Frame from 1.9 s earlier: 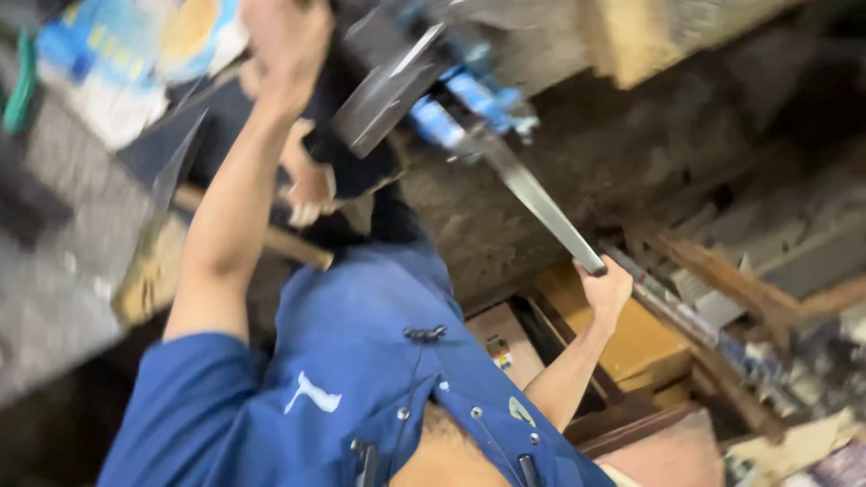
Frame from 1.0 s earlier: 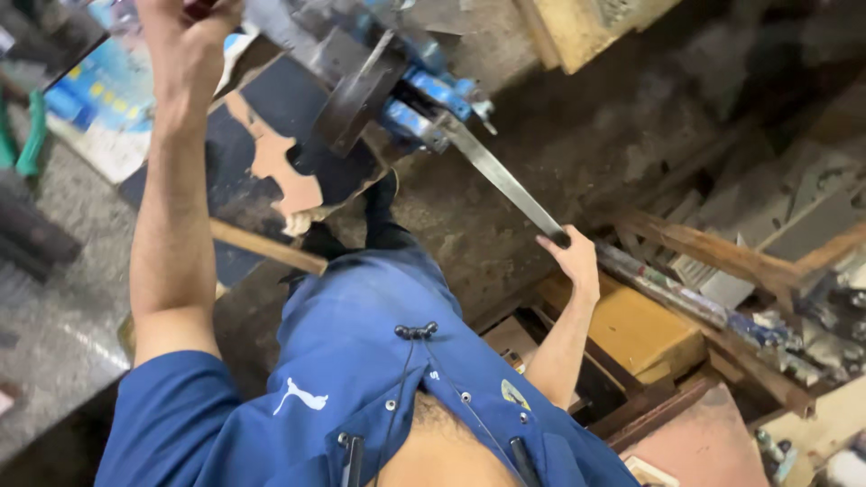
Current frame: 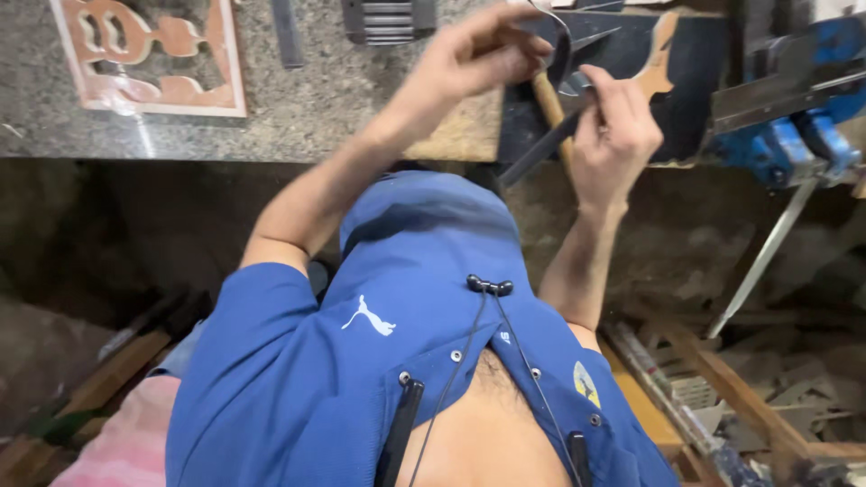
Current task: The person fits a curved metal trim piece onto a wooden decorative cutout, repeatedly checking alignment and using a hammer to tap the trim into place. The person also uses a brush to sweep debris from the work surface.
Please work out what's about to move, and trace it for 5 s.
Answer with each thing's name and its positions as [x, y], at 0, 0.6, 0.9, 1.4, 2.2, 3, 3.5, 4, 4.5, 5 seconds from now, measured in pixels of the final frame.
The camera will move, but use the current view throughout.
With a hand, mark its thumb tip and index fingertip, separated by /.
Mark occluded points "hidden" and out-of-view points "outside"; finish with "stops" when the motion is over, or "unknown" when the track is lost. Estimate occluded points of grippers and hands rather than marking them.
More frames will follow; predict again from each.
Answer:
curved metal strip: [566, 84] [520, 77] [580, 94] [607, 99] [590, 117] [584, 118] [585, 113] [595, 111] [643, 90] [596, 112]
wooden decorative cutout: [654, 70] [655, 82] [696, 63] [653, 67] [631, 90] [616, 91] [624, 91] [634, 83] [686, 60] [637, 61]
left hand: [519, 62]/[537, 16] [490, 60]/[497, 14] [559, 88]/[575, 28] [588, 106]/[604, 39] [587, 131]/[611, 71] [568, 119]/[606, 68] [563, 111]/[619, 62] [585, 105]/[619, 55] [420, 179]/[425, 179] [451, 147]/[449, 132]
right hand: [595, 92]/[592, 65] [621, 93]/[684, 80] [687, 79]/[685, 73] [667, 102]/[691, 52] [622, 134]/[637, 125] [604, 132]/[623, 108] [608, 132]/[628, 113] [610, 119]/[637, 86] [652, 95]/[682, 54] [612, 114]/[628, 78]

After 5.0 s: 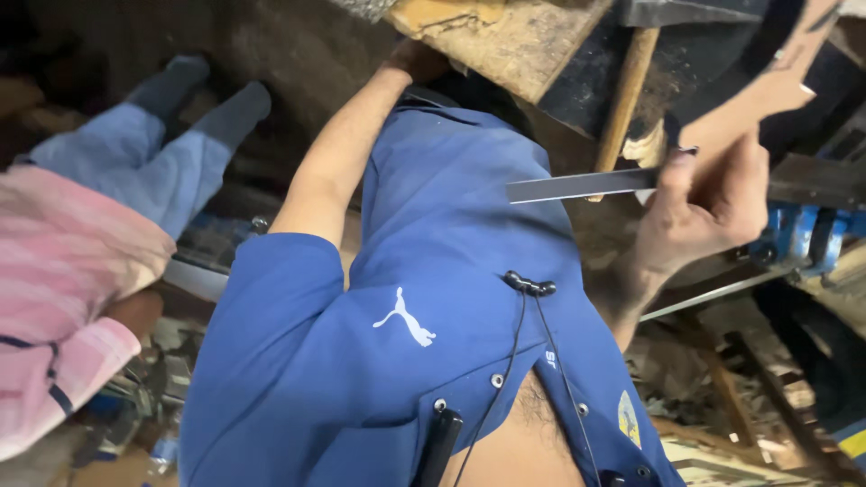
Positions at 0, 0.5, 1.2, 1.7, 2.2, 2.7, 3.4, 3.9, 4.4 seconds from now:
curved metal strip: [673, 135] [618, 139] [631, 101] [637, 138] [631, 152] [633, 151] [642, 156] [632, 137] [566, 63]
wooden decorative cutout: [751, 97] [674, 119] [696, 88] [697, 122] [688, 126] [697, 140] [712, 149] [699, 125] [802, 123]
left hand: [479, 53]/[485, 31] [475, 63]/[478, 51] [572, 119]/[622, 63] [617, 156]/[709, 106] [622, 159]/[688, 137] [596, 130]/[731, 128] [624, 173]/[671, 134] [619, 156]/[621, 122] [583, 50]/[581, 22]
right hand: [687, 150]/[734, 119] [630, 161]/[685, 135] [640, 130]/[714, 111] [652, 168]/[789, 143] [645, 159]/[755, 134] [652, 184]/[772, 144] [663, 202]/[777, 148] [657, 172]/[756, 134] [720, 139]/[809, 150]

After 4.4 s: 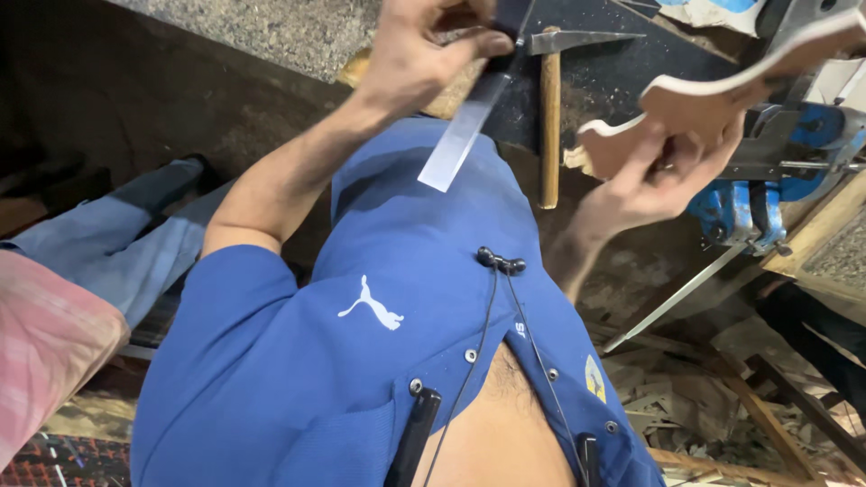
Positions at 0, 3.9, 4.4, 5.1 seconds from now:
curved metal strip: [494, 68] hidden [473, 112] [472, 91]
wooden decorative cutout: [710, 101] [666, 131] stops
wooden-handled hammer: [549, 108] [505, 112] [517, 119] [566, 128]
right hand: [647, 126]/[722, 118] [490, 166]/[524, 151] [489, 162]/[522, 146] [542, 166]/[574, 149]

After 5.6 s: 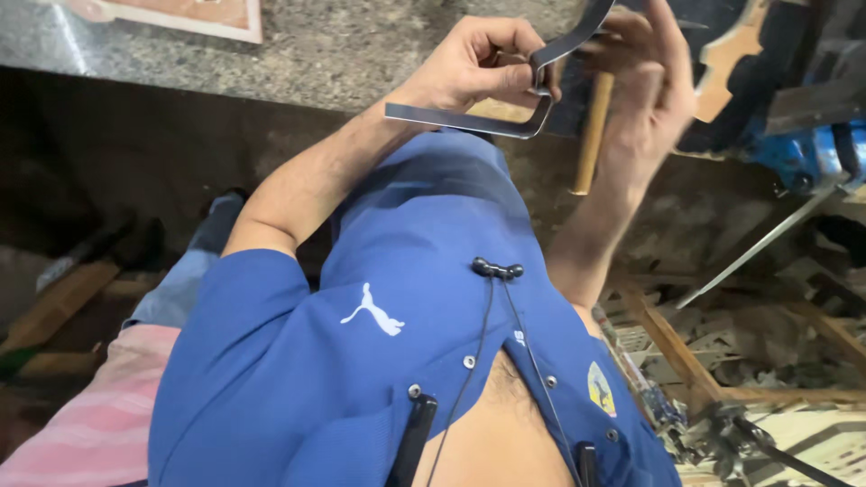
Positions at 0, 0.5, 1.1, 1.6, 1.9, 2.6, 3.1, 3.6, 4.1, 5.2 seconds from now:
curved metal strip: [540, 74] [587, 87] [618, 87] [649, 105] [646, 123] [615, 133] [598, 150] [598, 135] [618, 126] [617, 124]
wooden decorative cutout: [728, 57] [728, 57] [691, 53] [718, 82] [708, 95] [683, 105] [642, 115] [660, 113] [683, 112] [670, 111]
left hand: [529, 77]/[540, 73] [582, 110]/[610, 51] [602, 91]/[635, 24] [629, 123]/[678, 63] [629, 129]/[679, 90] [608, 144]/[654, 23] [647, 96]/[693, 25] [664, 66]/[698, 33] [616, 123]/[640, 95] [618, 138]/[644, 71]
right hand: [643, 73]/[650, 21] [659, 53]/[662, 12] [663, 61]/[737, 26] [715, 88]/[759, 29] [709, 105]/[749, 58] [669, 121]/[702, 84] [628, 139]/[662, 101] [670, 123]/[695, 80] [689, 126]/[727, 86] [671, 123]/[706, 87]

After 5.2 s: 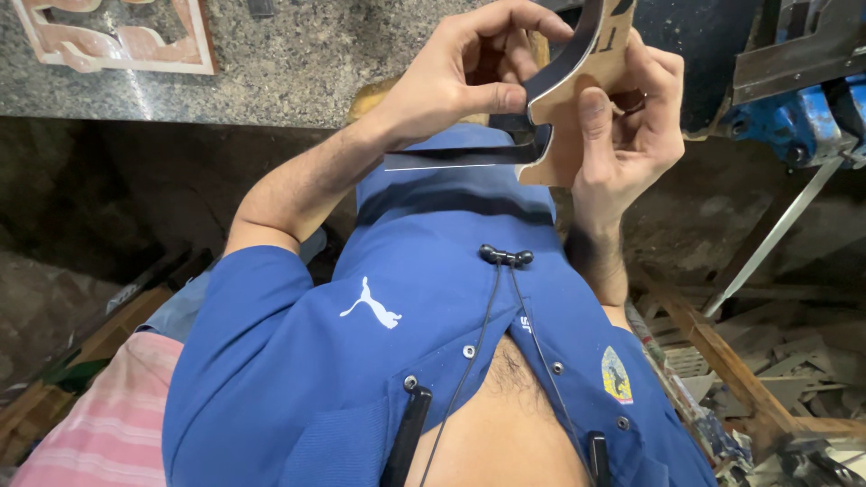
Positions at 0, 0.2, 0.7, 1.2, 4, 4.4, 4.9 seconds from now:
curved metal strip: [530, 100] [533, 97] [543, 77] [515, 47] outside outside [586, 17]
wooden decorative cutout: [582, 78] [585, 78] [586, 66] [578, 34] [691, 20] [695, 13] [698, 12]
wooden-handled hammer: [539, 49] [539, 49] [539, 49] [539, 49] outside [573, 105] [573, 105]
left hand: [529, 114]/[551, 42] [533, 109]/[553, 37] [532, 81]/[537, 81] [511, 34]/[527, 22] outside outside [572, 37]/outside
right hand: [588, 91]/[622, 47] [593, 90]/[629, 43] [605, 72]/[633, 26] [626, 35]/[632, 19] [587, 25]/[591, 24] [640, 27]/[717, 29] [688, 44]/[748, 1]

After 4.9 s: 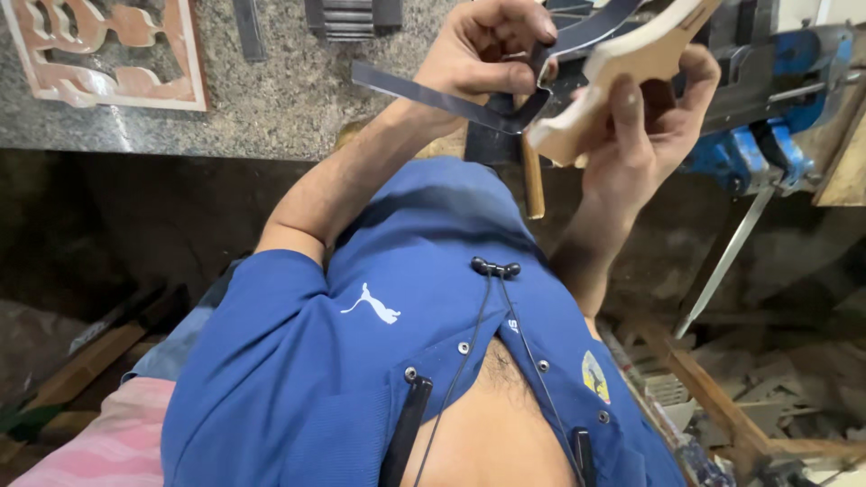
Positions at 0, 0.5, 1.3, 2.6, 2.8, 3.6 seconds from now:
curved metal strip: [540, 68] [554, 97] [542, 114] [523, 110] [519, 86] [515, 79]
wooden decorative cutout: [629, 65] [614, 87] [599, 106] [580, 103] [564, 78] hidden
left hand: [530, 83]/[540, 34] [546, 109]/[566, 61] [537, 121]/[556, 80] [520, 113]/[532, 77] [512, 68]/[508, 58] [501, 77]/[510, 66]
right hand: [626, 90]/[671, 57] [615, 107]/[675, 76] [602, 124]/[655, 95] [586, 127]/[637, 113] [607, 96]/[627, 92] [597, 64]/[580, 44]

